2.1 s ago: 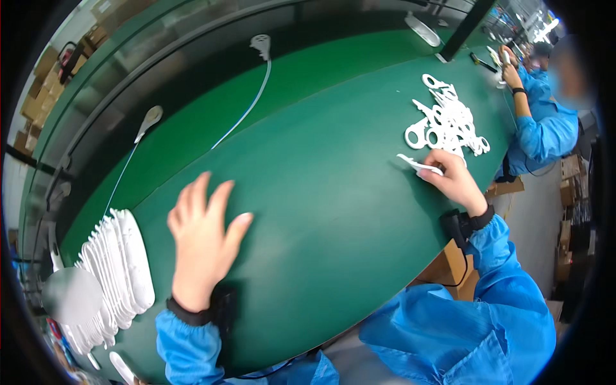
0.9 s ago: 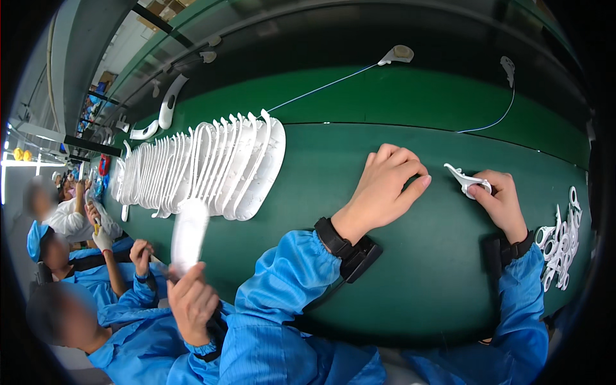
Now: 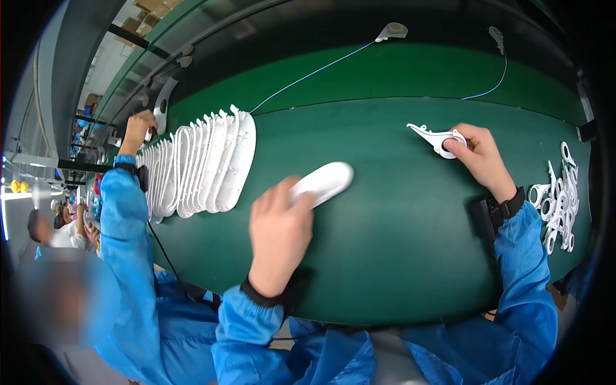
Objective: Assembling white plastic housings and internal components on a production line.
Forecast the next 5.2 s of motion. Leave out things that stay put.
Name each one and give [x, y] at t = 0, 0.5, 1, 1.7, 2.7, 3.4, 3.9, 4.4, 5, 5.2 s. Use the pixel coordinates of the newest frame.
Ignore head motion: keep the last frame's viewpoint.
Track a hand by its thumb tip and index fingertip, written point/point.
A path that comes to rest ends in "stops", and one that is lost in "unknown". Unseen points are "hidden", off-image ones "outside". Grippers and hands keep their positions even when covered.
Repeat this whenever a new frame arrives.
white ring bracket: [440, 141] [416, 161] [392, 180] [388, 179] hidden hidden hidden hidden hidden hidden
white curved housing: [308, 191] [379, 180] [379, 177] [396, 179] [445, 57] [472, 54] [521, 82] stops
white curved housing: [162, 104] [162, 104] [162, 104] [162, 104] [211, 73] [232, 68] [230, 66] [318, 58] [369, 176] [383, 173]
left hand: [310, 205]/[307, 200] [383, 207]/[374, 163] [382, 195]/[372, 193] [380, 187]/[370, 174] [214, 100]/[207, 89] [226, 86]/[243, 71] [219, 60]/[227, 51] [312, 37]/[314, 38] [397, 157]/[399, 146] [393, 145]/[397, 146]
right hand: [446, 142]/[450, 147] [416, 164]/[425, 170] [397, 187]/[407, 181] [396, 192]/[393, 164] [439, 89]/[443, 74] [439, 92]/[437, 89] [425, 92]/[418, 87] [547, 176]/[557, 159] [571, 192]/[573, 175] [577, 192]/[575, 184]

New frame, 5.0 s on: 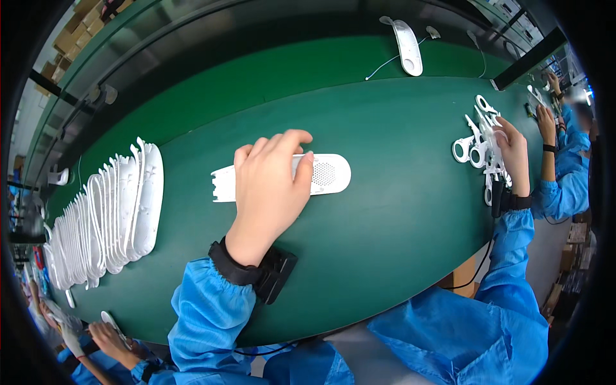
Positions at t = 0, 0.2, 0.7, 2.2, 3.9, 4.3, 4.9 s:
white curved housing: [281, 179] [295, 173] [288, 181] [283, 151] [416, 40] stops
white ring bracket: hidden [508, 153] [335, 153] hidden hidden hidden hidden
white ring bracket: hidden hidden hidden hidden hidden [450, 94] [378, 111]
left hand: [306, 153]/[306, 141] [298, 141]/[304, 142] [316, 177]/[309, 173] [301, 162]/[293, 125] [283, 167]/[281, 145] [277, 168]/[272, 140] [267, 177]/[265, 162]
right hand: [498, 136]/[497, 120] [506, 132]/[502, 127] [340, 128]/[332, 128] [324, 140]/[324, 134] unknown

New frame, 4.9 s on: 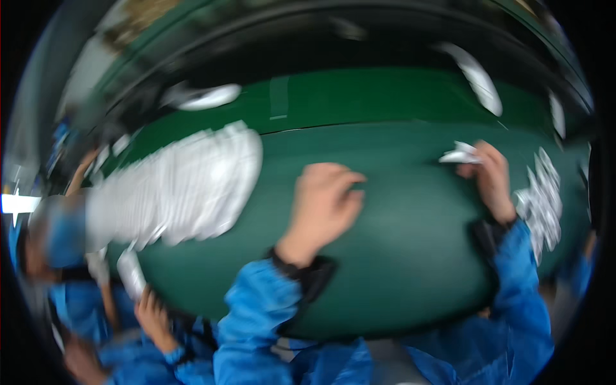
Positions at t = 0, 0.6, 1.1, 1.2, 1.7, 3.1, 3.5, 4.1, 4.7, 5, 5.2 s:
white ring bracket: [464, 154] [463, 175] [458, 173] [456, 172] [453, 168] [452, 169] [420, 212] [383, 227] [376, 226] [371, 222] hidden
white curved housing: [204, 97] [204, 97] [204, 97] [204, 97] [237, 84] [319, 71] [319, 71] [319, 71] hidden hidden hidden
white curved housing: [132, 274] [132, 274] [132, 274] [132, 274] hidden [309, 222] [373, 232] [385, 236] [395, 238] [390, 244] [408, 224]
left hand: [356, 194]/[358, 180] [360, 199]/[363, 188] [350, 173]/[353, 161] [347, 147]/[348, 134] [301, 78]/[275, 59] [294, 229]/[288, 212] [345, 222]/[358, 205] [368, 240]/[367, 235] [363, 239]/[356, 216] [365, 231]/[358, 213] [356, 203]/[354, 182]
right hand: [478, 153]/[471, 162] [462, 175]/[463, 159] [457, 171]/[461, 161] [456, 171]/[460, 160] [451, 167]/[453, 156] [452, 166]/[453, 158] [418, 215]/[416, 208] [387, 236]/[385, 224] [379, 238]/[374, 212] [374, 221]/[380, 213] [383, 198]/[386, 190]

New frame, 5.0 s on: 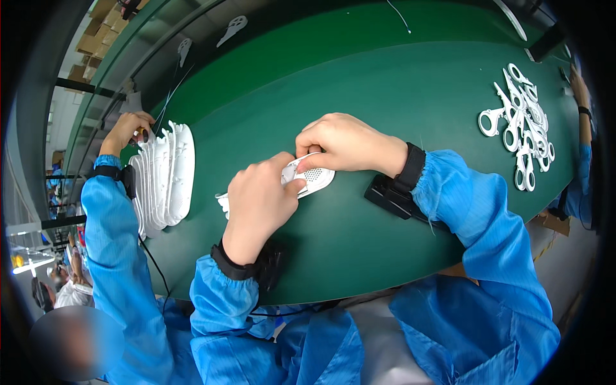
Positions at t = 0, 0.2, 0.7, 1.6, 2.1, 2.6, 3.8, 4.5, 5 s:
white curved housing: [282, 184] [281, 158] [312, 8] stops
white ring bracket: hidden hidden hidden [521, 128] [376, 121] [382, 130] [386, 129] stops
left hand: [298, 182]/[288, 166] [266, 156]/[259, 137] [294, 149]/[293, 148] [309, 152]/[307, 152] [325, 164]/[321, 157] [323, 165]/[320, 159] [326, 163]/[323, 157] [326, 163]/[323, 158] [331, 156]/[326, 153]
right hand: [304, 170]/[310, 161] [305, 145]/[310, 137] [343, 46]/[344, 32] [517, 128]/[519, 115] [378, 127]/[375, 120] [384, 134]/[381, 130] [388, 132]/[386, 129] stops

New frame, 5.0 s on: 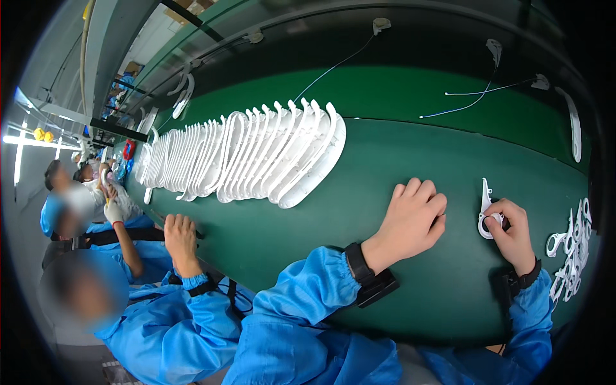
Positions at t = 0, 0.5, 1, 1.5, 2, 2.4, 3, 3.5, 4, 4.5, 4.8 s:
right hand: [489, 220]/[490, 216] [493, 221]/[493, 213] [493, 220]/[494, 213] [493, 219]/[493, 212] [492, 221]/[492, 212] [492, 219]/[492, 201] [493, 216]/[499, 186] [493, 215]/[497, 192] [495, 215]/[497, 196] stops

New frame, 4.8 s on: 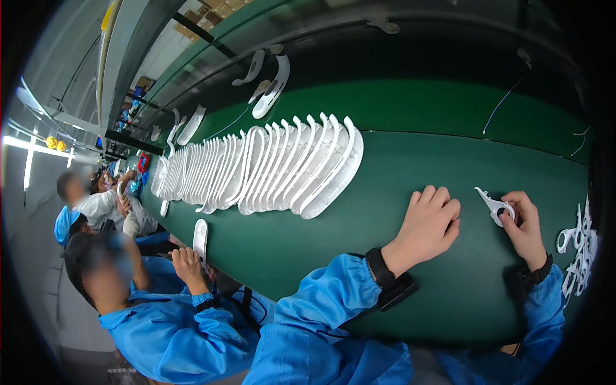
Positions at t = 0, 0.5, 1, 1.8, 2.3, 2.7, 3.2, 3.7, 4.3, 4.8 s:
white ring bracket: [497, 208] [495, 209] [489, 219] [488, 217] stops
white curved housing: [273, 89] [273, 89] [295, 79] [323, 84] [381, 169] [361, 160] [378, 158] [400, 154] stops
white curved housing: [253, 69] [253, 69] [253, 69] [253, 69] [253, 69] [253, 69] [253, 69] [253, 69] [253, 69] [380, 51]
left hand: [453, 222]/[451, 219] [363, 87]/[357, 84] [290, 106]/[274, 96] [293, 92]/[293, 92] [351, 192]/[339, 196] [327, 189]/[312, 173] [423, 105]/[402, 82] [361, 64]/[347, 44] [335, 42]/[320, 43] [384, 60]/[371, 55]
right hand: [503, 217]/[504, 202] [501, 216]/[501, 202] [497, 223]/[496, 213] [495, 221]/[494, 209] [496, 219]/[495, 207] [497, 220]/[495, 208] [498, 219]/[495, 208] [495, 219]/[493, 207] stops

